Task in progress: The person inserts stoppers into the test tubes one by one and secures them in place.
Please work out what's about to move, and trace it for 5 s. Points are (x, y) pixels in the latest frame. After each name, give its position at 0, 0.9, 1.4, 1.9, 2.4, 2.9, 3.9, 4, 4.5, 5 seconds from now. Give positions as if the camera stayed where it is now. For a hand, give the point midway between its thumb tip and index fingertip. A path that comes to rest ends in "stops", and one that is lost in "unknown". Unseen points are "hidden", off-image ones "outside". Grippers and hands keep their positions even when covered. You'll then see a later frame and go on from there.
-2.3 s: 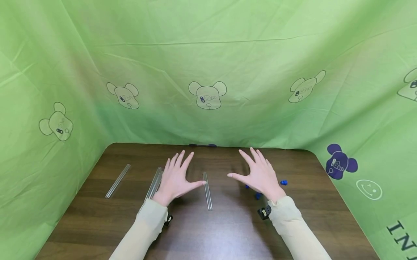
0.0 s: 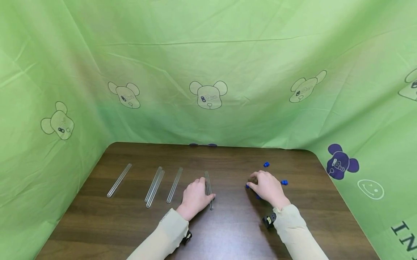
clear test tube: (209, 191) (210, 188) (212, 185) (212, 182) (211, 179) (210, 178) (209, 178) (210, 179) (212, 182) (214, 184)
blue stopper: (248, 186) (248, 184) (249, 183) (248, 181) (248, 180) (246, 177) (245, 175) (245, 174) (239, 170) (233, 167)
left hand: (221, 189) (220, 190) (220, 188) (221, 185) (220, 182) (219, 182) (222, 181) (222, 182) (225, 185) (227, 187)
right hand: (259, 181) (258, 184) (258, 185) (259, 182) (258, 181) (256, 178) (255, 175) (254, 174) (249, 170) (243, 164)

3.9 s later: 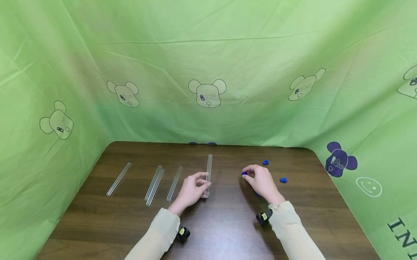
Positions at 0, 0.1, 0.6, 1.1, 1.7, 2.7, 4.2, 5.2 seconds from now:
clear test tube: (208, 176) (209, 178) (211, 181) (213, 182) (216, 184) stops
blue stopper: (244, 173) (244, 173) (239, 168) (232, 165) (225, 161) (221, 160) stops
left hand: (221, 179) (222, 181) (224, 184) (226, 185) (229, 187) stops
right hand: (254, 174) (253, 173) (249, 168) (242, 163) (236, 158) (231, 156) (227, 163) (228, 163)

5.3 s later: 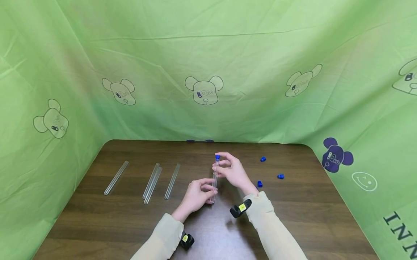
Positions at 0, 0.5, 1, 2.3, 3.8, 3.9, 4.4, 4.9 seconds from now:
clear test tube: (215, 181) (215, 181) (215, 181) (215, 181) (211, 179) (210, 179) (206, 177) (203, 178)
blue stopper: (218, 157) (217, 157) (217, 157) (217, 158) (213, 156) (212, 156) (207, 156) (204, 156)
left hand: (227, 186) (227, 186) (227, 186) (228, 187) (223, 184) (222, 184) (218, 183) (215, 183)
right hand: (226, 161) (225, 161) (225, 161) (225, 162) (228, 161) (228, 161) (234, 161) (240, 160)

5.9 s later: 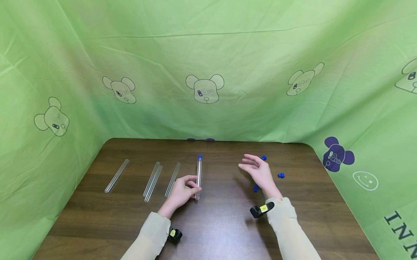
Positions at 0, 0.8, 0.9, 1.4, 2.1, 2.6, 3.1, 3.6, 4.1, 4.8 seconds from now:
clear test tube: (199, 178) (195, 181) (194, 180) (192, 181) (189, 181) stops
blue stopper: (200, 157) (196, 160) (195, 161) (192, 162) stops
left hand: (211, 183) (206, 184) (206, 184) (203, 184) (201, 182) (201, 182) (201, 182) (201, 182) (200, 182) (195, 176)
right hand: (253, 159) (265, 159) (267, 159) (274, 160) (285, 162) (294, 163) (296, 165) (296, 169) (294, 172) (293, 175)

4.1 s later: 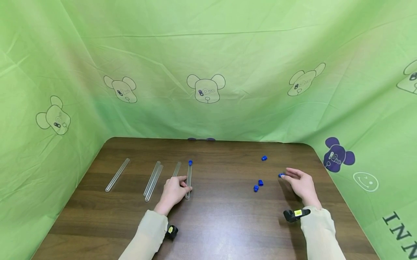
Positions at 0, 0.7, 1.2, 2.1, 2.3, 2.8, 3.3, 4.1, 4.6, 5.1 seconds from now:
left hand: (201, 182) (196, 176) (191, 172) (187, 178) (187, 179) (187, 181) (188, 180) (189, 178) (190, 176) (192, 175)

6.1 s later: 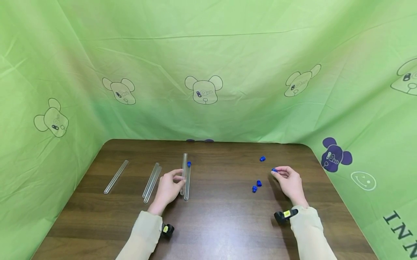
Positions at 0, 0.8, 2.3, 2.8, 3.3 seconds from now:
clear test tube: (184, 174) (189, 176) (201, 182) (204, 182) (206, 183)
blue stopper: (274, 170) (271, 170) (255, 165) (245, 164) (235, 162)
left hand: (195, 175) (201, 177) (213, 183) (216, 184) (218, 184)
right hand: (285, 170) (281, 171) (266, 165) (255, 161) (246, 161)

